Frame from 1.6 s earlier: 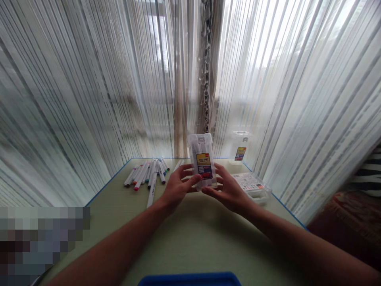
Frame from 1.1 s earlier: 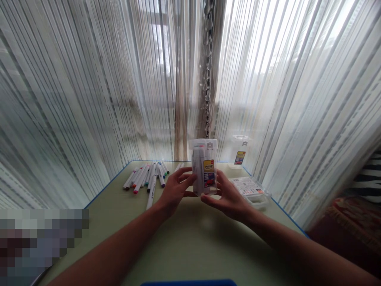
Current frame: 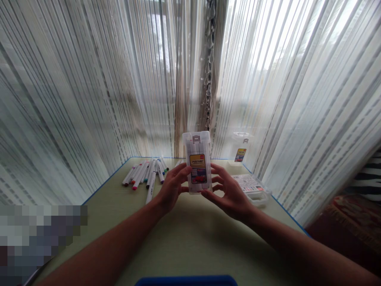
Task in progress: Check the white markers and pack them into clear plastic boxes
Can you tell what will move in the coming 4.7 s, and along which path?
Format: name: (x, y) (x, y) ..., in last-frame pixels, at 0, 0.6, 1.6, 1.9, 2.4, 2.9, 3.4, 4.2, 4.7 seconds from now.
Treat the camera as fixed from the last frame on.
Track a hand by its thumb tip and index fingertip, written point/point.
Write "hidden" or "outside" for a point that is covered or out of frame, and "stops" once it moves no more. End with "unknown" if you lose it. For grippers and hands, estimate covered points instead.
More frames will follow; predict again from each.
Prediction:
clear plastic box filled with markers: (198, 162) (197, 162) (206, 163) (207, 163) (202, 167) (203, 166) (205, 166) (206, 166) (204, 164)
left hand: (192, 167)/(197, 164) (191, 166)/(197, 165) (202, 179)/(200, 166) (202, 178)/(201, 165) (202, 182)/(205, 171) (203, 182)/(195, 170) (202, 178)/(195, 170) (203, 184)/(206, 171) (202, 181)/(202, 169)
right hand: (202, 192)/(205, 166) (207, 190)/(206, 166) (201, 194)/(208, 169) (203, 192)/(208, 171) (208, 194)/(204, 171) (203, 190)/(204, 168) (202, 195)/(204, 172) (212, 187)/(205, 173) (212, 182)/(208, 166)

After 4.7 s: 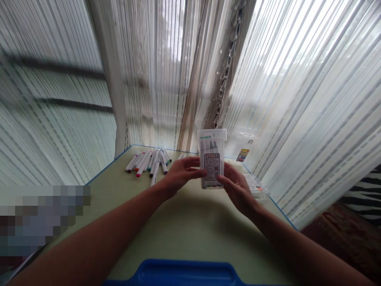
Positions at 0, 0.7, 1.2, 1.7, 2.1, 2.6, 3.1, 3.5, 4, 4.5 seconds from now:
clear plastic box filled with markers: (212, 158) (211, 159) (210, 163) (215, 164) (216, 167) (213, 164) (213, 163) (217, 170) stops
left hand: (210, 174)/(208, 163) (210, 174)/(205, 162) (210, 171)/(203, 167) (211, 171)/(208, 164) (215, 182)/(215, 167) (214, 178)/(205, 167) (215, 185)/(210, 166) (213, 187)/(209, 164) stops
right hand: (218, 176)/(214, 161) (218, 173)/(216, 159) (212, 183)/(210, 163) (210, 185)/(211, 166) (210, 188)/(206, 172) (207, 187)/(207, 171) (211, 187)/(209, 171) (209, 186)/(210, 166) stops

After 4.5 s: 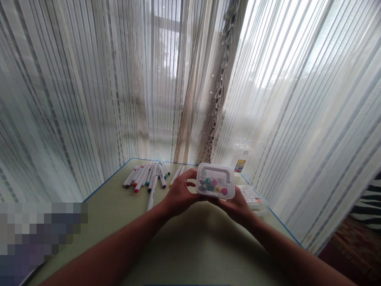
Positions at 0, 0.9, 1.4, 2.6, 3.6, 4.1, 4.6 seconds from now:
clear plastic box filled with markers: (215, 182) (207, 172) (208, 169) (225, 160) (221, 156) stops
left hand: (211, 201)/(206, 176) (205, 174)/(207, 182) (207, 180)/(202, 180) (228, 173)/(222, 166) (224, 167)/(217, 160) stops
right hand: (208, 201)/(208, 180) (219, 185)/(209, 185) (215, 185)/(207, 177) (225, 171)/(224, 166) unknown

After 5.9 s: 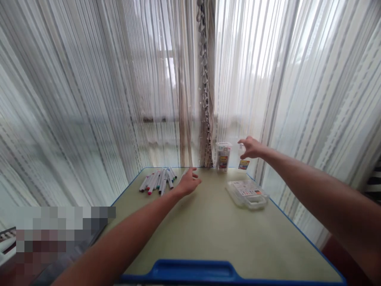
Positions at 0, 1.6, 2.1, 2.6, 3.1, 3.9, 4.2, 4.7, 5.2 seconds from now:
empty clear plastic box: (244, 156) (189, 195) (194, 188) (196, 191) (196, 191) (196, 191) (197, 193) (200, 198) (205, 186)
left hand: (203, 181)/(198, 170) (187, 178)/(192, 179) (194, 189)/(199, 183) (198, 191)/(201, 182) (197, 191)/(201, 183) (197, 190)/(202, 184) (198, 193)/(204, 186) (199, 208)/(206, 189) (204, 207)/(207, 184)
right hand: (240, 158)/(237, 143) (161, 178)/(156, 172) (198, 172)/(198, 163) (200, 171)/(202, 167) (200, 173)/(204, 172) (207, 165)/(202, 167) (208, 163)/(205, 170) (228, 154)/(209, 164) (212, 159)/(206, 161)

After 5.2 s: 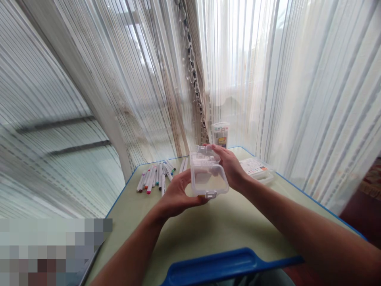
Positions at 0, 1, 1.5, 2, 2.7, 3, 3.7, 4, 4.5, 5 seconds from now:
empty clear plastic box: (207, 176) (203, 172) (196, 160) (197, 169) (195, 163) (192, 165) (199, 173) (204, 182) (208, 187) (208, 188)
left hand: (211, 201)/(209, 174) (204, 187)/(187, 157) (200, 178)/(187, 160) (198, 182)/(190, 160) (188, 169)/(187, 160) (195, 172)/(187, 158) (200, 184)/(190, 162) (204, 190)/(195, 165) (207, 199)/(199, 170) (178, 167)/(180, 165)
right hand: (211, 143)/(204, 147) (211, 147)/(211, 153) (212, 148)/(215, 154) (209, 156)/(210, 149) (208, 156)/(210, 165) (206, 163)/(204, 172) unknown

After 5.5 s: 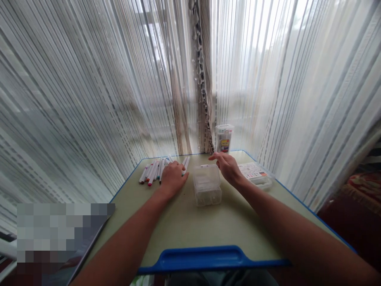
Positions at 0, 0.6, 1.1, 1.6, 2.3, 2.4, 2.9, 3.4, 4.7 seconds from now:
white marker with teal ends: (186, 164) (194, 163) (181, 144) (188, 162) (197, 159) (198, 157) (195, 160) (193, 161) (195, 158)
left hand: (185, 172)/(184, 172) (183, 168)/(183, 169) (181, 155)/(178, 157) (194, 165)/(191, 163) (193, 161)/(192, 165) (191, 160)/(191, 164) (194, 163)/(190, 168) (192, 162)/(191, 169) (193, 161)/(190, 162)
right hand: (214, 151)/(209, 161) (213, 151)/(207, 161) (219, 143)/(212, 149) (218, 145)/(217, 153) (217, 164)/(217, 161) (219, 164)/(218, 161) (218, 162)/(218, 166) (219, 161)/(218, 165) (221, 157)/(220, 158)

